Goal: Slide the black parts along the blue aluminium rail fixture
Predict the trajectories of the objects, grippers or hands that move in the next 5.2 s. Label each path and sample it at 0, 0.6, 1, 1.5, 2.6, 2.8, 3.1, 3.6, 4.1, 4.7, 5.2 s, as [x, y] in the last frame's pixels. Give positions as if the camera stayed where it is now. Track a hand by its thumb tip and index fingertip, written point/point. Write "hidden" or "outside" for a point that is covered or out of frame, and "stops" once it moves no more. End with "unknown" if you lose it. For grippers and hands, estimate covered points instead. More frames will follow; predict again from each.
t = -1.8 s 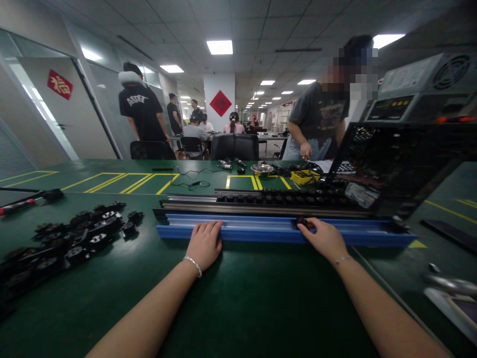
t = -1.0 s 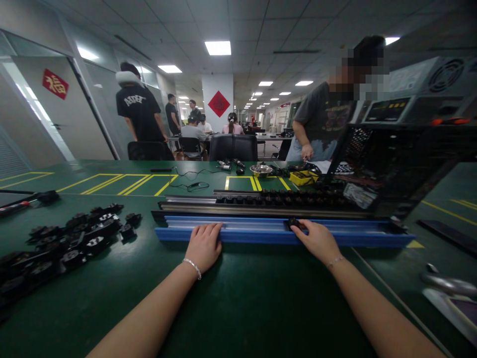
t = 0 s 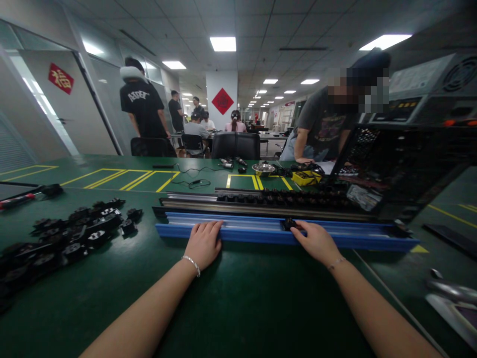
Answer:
black plastic slider part: [288, 225] [286, 225] [282, 224] [279, 225] [274, 224] [273, 223] [271, 224] [271, 224] [270, 224] [266, 224] [262, 223]
right hand: [292, 228]/[291, 224] [289, 231]/[289, 224] [287, 234]/[286, 223] [284, 235]/[283, 223] [279, 240]/[278, 223] [279, 241]/[277, 223] [278, 242]/[277, 223] [278, 242]/[276, 222] [278, 240]/[274, 227] [276, 241]/[270, 227] [273, 244]/[266, 228]

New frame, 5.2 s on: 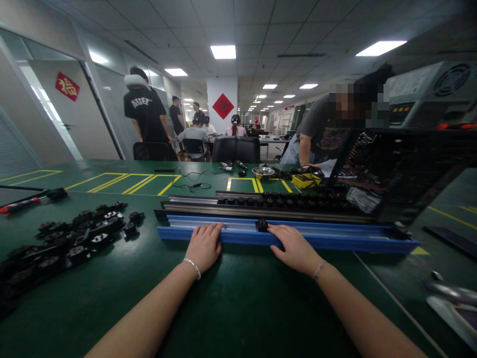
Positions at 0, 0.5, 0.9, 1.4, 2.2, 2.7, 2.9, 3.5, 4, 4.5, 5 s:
black plastic slider part: [262, 226] [259, 226] [257, 226] [256, 225] [253, 225] [251, 224] [250, 225] [247, 225] [243, 225] [240, 224] [236, 223]
left hand: [219, 242]/[224, 225] [218, 242]/[224, 224] [218, 242]/[224, 224] [219, 241]/[224, 224] [220, 241]/[224, 224] [220, 241]/[224, 224] [219, 242]/[224, 223] [220, 242]/[224, 224] [219, 244]/[226, 222] [228, 252]/[238, 228] [229, 253]/[238, 228]
right hand: [273, 246]/[266, 230] [270, 249]/[263, 229] [270, 249]/[262, 230] [269, 249]/[261, 230] [264, 250]/[257, 230] [264, 249]/[255, 229] [262, 247]/[254, 229] [257, 247]/[251, 229] [252, 249]/[247, 229] [248, 250]/[244, 229] [245, 253]/[240, 230]

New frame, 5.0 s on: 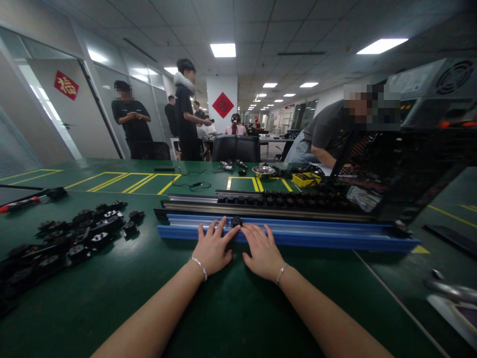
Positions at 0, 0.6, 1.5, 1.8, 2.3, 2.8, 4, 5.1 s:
black plastic slider part: [236, 222] [231, 222] [225, 222] [223, 221] [217, 221] [212, 221] [202, 220] [193, 220]
left hand: [229, 251]/[239, 226] [231, 247]/[239, 224] [228, 243]/[233, 222] [227, 242]/[230, 222] [224, 240]/[224, 221] [222, 237]/[220, 221] [211, 228]/[211, 220] [201, 224]/[202, 219]
right hand: [245, 252]/[240, 229] [246, 249]/[237, 231] [254, 242]/[252, 225] unknown

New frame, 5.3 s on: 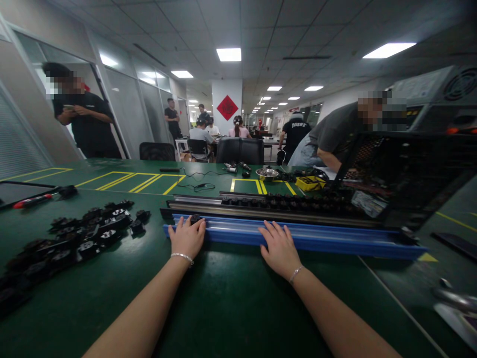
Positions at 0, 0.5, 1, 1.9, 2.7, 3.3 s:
black plastic slider part: [196, 219] [193, 219] [192, 219] [185, 218] [178, 217] [174, 217]
left hand: [204, 224]/[204, 220] [201, 223]/[201, 220] [199, 222]/[200, 220] [191, 221]/[193, 220] [185, 222]/[188, 219] [182, 220]/[184, 220]

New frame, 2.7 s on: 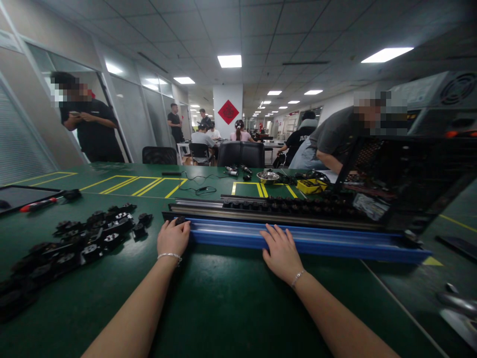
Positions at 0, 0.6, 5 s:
left hand: [187, 225]/[190, 223] [184, 223]/[186, 223] [207, 234]/[206, 234]

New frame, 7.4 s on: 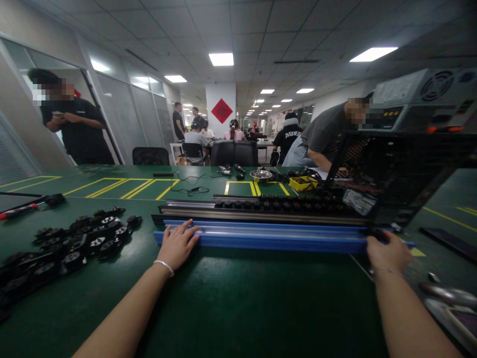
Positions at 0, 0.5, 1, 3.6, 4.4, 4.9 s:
black plastic slider part: [379, 236] [377, 235] [375, 235] [362, 234] [357, 234] [355, 234]
right hand: [370, 236]/[378, 231] [368, 235]/[376, 232] [367, 234]/[375, 231] [351, 232]/[359, 234] [348, 232]/[358, 235] [347, 232]/[356, 234]

